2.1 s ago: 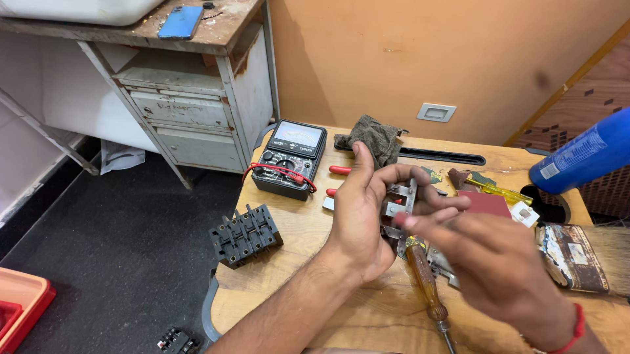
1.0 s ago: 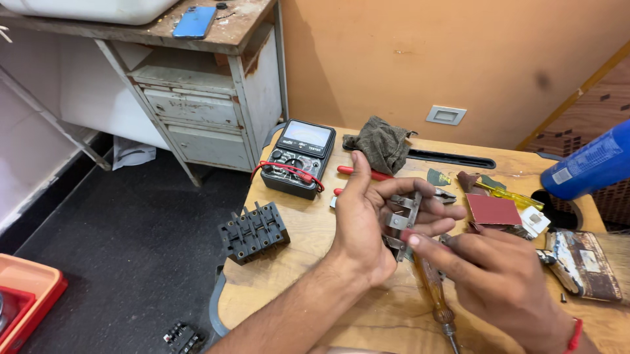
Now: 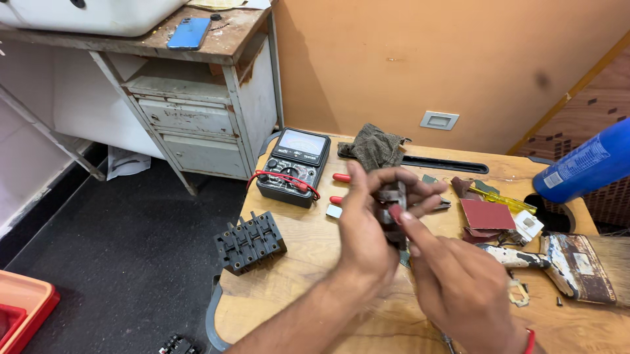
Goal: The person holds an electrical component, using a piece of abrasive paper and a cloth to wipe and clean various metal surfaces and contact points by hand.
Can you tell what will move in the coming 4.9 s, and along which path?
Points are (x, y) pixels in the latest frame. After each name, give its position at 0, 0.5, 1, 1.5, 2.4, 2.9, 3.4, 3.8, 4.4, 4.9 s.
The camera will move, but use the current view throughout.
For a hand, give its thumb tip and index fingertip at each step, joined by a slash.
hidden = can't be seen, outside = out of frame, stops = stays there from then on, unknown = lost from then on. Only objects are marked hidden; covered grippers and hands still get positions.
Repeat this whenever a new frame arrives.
E-shaped metal core: (392, 211) (386, 206) (376, 199) (371, 198) (374, 202) (383, 202) (385, 216) (386, 201) (386, 207) (382, 199)
folded red sandpaper piece: (396, 212) (391, 219) (385, 213) (383, 217) (385, 211) (391, 215) (402, 232) (388, 198) (392, 191) (382, 196)
left hand: (345, 167)/(408, 181) (339, 176)/(395, 183) (325, 171)/(383, 173) (314, 169)/(373, 168) (320, 167)/(375, 169) (337, 159)/(397, 174) (330, 161)/(404, 180) (332, 169)/(403, 178) (333, 171)/(409, 175) (330, 169)/(398, 173)
right hand: (417, 247)/(410, 216) (409, 252)/(397, 216) (404, 253)/(393, 217) (404, 255)/(389, 221) (412, 250)/(393, 217) (425, 252)/(402, 223) (436, 252)/(415, 225) (395, 242)/(389, 208) (398, 233)/(388, 197) (393, 231)/(388, 201)

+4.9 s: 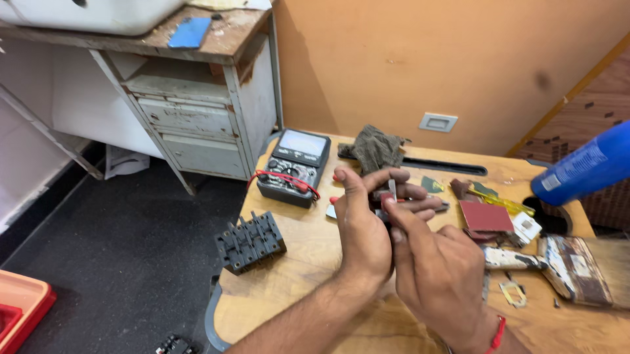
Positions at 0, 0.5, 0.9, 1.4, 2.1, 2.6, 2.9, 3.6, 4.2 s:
E-shaped metal core: (387, 202) (388, 204) (393, 219) (400, 233) (393, 247) (363, 231) (358, 225) (383, 246) hidden
folded red sandpaper piece: (387, 199) (390, 198) (399, 178) (404, 189) (450, 181) (408, 270) stops
dark olive cloth rag: (377, 148) (377, 148) (377, 148) (377, 148) (377, 148) (377, 148) (368, 145) (372, 173) (353, 212)
left hand: (336, 171)/(402, 176) (340, 171)/(408, 177) (346, 173)/(418, 185) (367, 165)/(426, 196) (355, 187)/(419, 213) (319, 182)/(380, 191) (316, 182)/(370, 185) (346, 190)/(382, 191) (340, 183)/(372, 156)
right hand: (397, 234)/(393, 204) (398, 230)/(392, 201) (413, 211)/(404, 184) (430, 219)/(411, 188) (451, 200)/(449, 179) (414, 180)/(423, 168) (376, 151)/(383, 140) (376, 170)/(390, 171) (369, 219)/(358, 187)

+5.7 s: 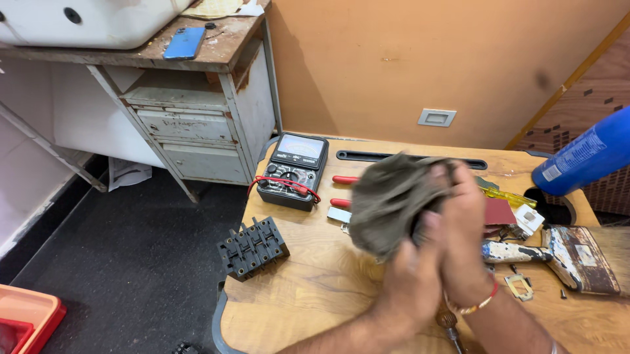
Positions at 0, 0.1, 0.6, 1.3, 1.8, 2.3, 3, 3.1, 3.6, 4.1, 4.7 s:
E-shaped metal core: hidden hidden hidden (414, 215) (419, 217) (402, 216) (397, 217) (409, 210) (381, 225) (356, 240) (353, 240)
dark olive cloth rag: (396, 202) (442, 192) (449, 181) (439, 200) (440, 199) (437, 196) (451, 204) (460, 204) (392, 192) (440, 135) (368, 152)
left hand: (432, 221)/(442, 237) (455, 234)/(420, 206) (439, 232)/(427, 227) (435, 223)/(413, 206) (429, 225)/(419, 225) (419, 221)/(407, 211) (410, 220)/(399, 213) (402, 222)/(404, 220) (392, 231)/(403, 227) (355, 251)/(343, 253) (334, 263)/(333, 244)
right hand: (439, 171)/(425, 171) (483, 155)/(462, 156) (482, 148)/(461, 143) (455, 172)/(438, 168) (471, 182)/(449, 172) (439, 202)/(442, 176) (452, 188)/(451, 171) (502, 165)/(477, 157) (396, 199)/(398, 179) (445, 110)/(453, 103) (361, 129)/(363, 127)

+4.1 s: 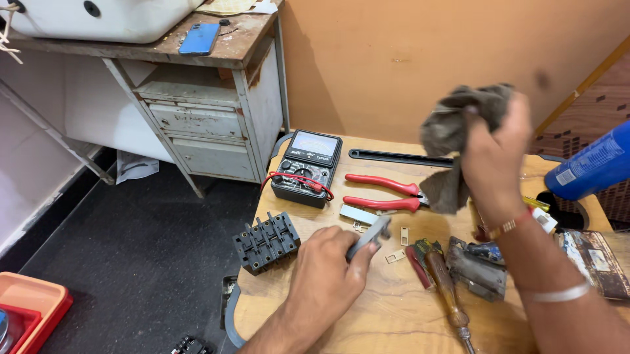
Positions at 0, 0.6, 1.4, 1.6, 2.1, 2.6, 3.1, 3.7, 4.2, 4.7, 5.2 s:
E-shaped metal core: (370, 236) (364, 236) (357, 237) (368, 238) stops
flat-backed gray metal core: (359, 215) (359, 215) (357, 208) (378, 194) (429, 228) (419, 219) (408, 221) (472, 205) (474, 202) (442, 238) (440, 241)
folded red sandpaper piece: (418, 266) (418, 266) (418, 266) (418, 266) (417, 259) (415, 254) (412, 253) (481, 236) (513, 227) (568, 214) (442, 278)
dark olive cloth rag: (459, 133) (382, 149) (394, 149) stops
left hand: (368, 247)/(356, 249) (345, 259)/(345, 240) (369, 244)/(349, 242) (368, 226)/(354, 216) (394, 234)/(407, 217) (374, 218)/(394, 203) (368, 216)/(387, 208) (412, 214)/(421, 198) (427, 214)/(430, 199) (419, 257)/(406, 247) (415, 259)/(403, 241)
right hand: (466, 108)/(474, 101) (376, 125)/(378, 123) (371, 220)/(376, 207) (392, 211)/(400, 198) (425, 256)/(440, 237) (415, 272)/(430, 256) (420, 270)/(424, 260) (502, 238)/(474, 221) (530, 230)/(517, 219) (568, 218)/(571, 202) (447, 287)/(447, 274)

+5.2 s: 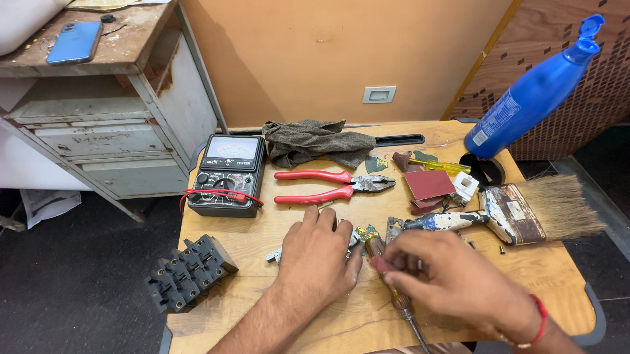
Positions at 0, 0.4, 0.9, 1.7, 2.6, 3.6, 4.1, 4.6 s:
folded red sandpaper piece: (382, 265) (374, 239) (397, 250) (386, 255) (382, 246) (383, 233) (381, 242) (406, 241)
left hand: (355, 251)/(341, 235) (381, 246)/(368, 239) (382, 253)/(377, 246) (385, 264)/(384, 238) (379, 249)/(379, 234) (383, 254)/(388, 227) (388, 254)/(391, 243) (387, 254)/(384, 237)
right hand: (387, 274)/(385, 260) (385, 254)/(381, 235) (404, 239)/(395, 238) (404, 249)/(409, 242) (390, 256)/(398, 243) (408, 239)/(413, 227) (403, 251)/(412, 241) (421, 247)/(437, 219)

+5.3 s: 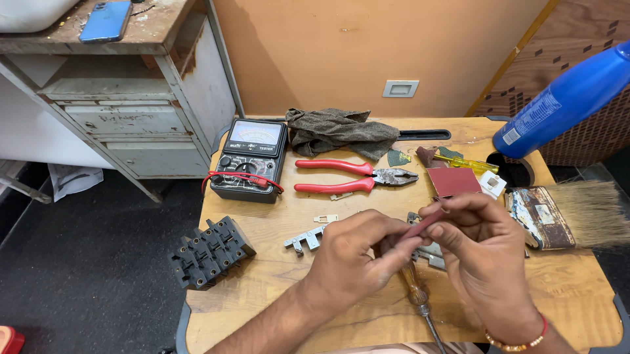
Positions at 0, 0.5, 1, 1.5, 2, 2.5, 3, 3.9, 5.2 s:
flat-backed gray metal core: hidden hidden (366, 237) (370, 227) (403, 224) (402, 230) (402, 238) (396, 226) (399, 230)
folded red sandpaper piece: (423, 225) (433, 216) (456, 199) (442, 208) (440, 214) (418, 208) (412, 211) hidden hidden
left hand: (416, 246)/(411, 230) (411, 251)/(398, 222) (362, 266)/(349, 230) (367, 241)/(357, 232) (386, 219)/(408, 216) (412, 251)/(417, 222) (414, 271)/(421, 229) (404, 261)/(410, 237) (408, 268)/(416, 235)
right hand: (441, 229)/(445, 204) (438, 228)/(434, 207) (458, 214)/(464, 187) (450, 219)/(439, 211) (444, 226)/(446, 194) (426, 213)/(424, 196) (417, 216)/(415, 201) (414, 224)/(407, 209) (411, 235)/(406, 216)

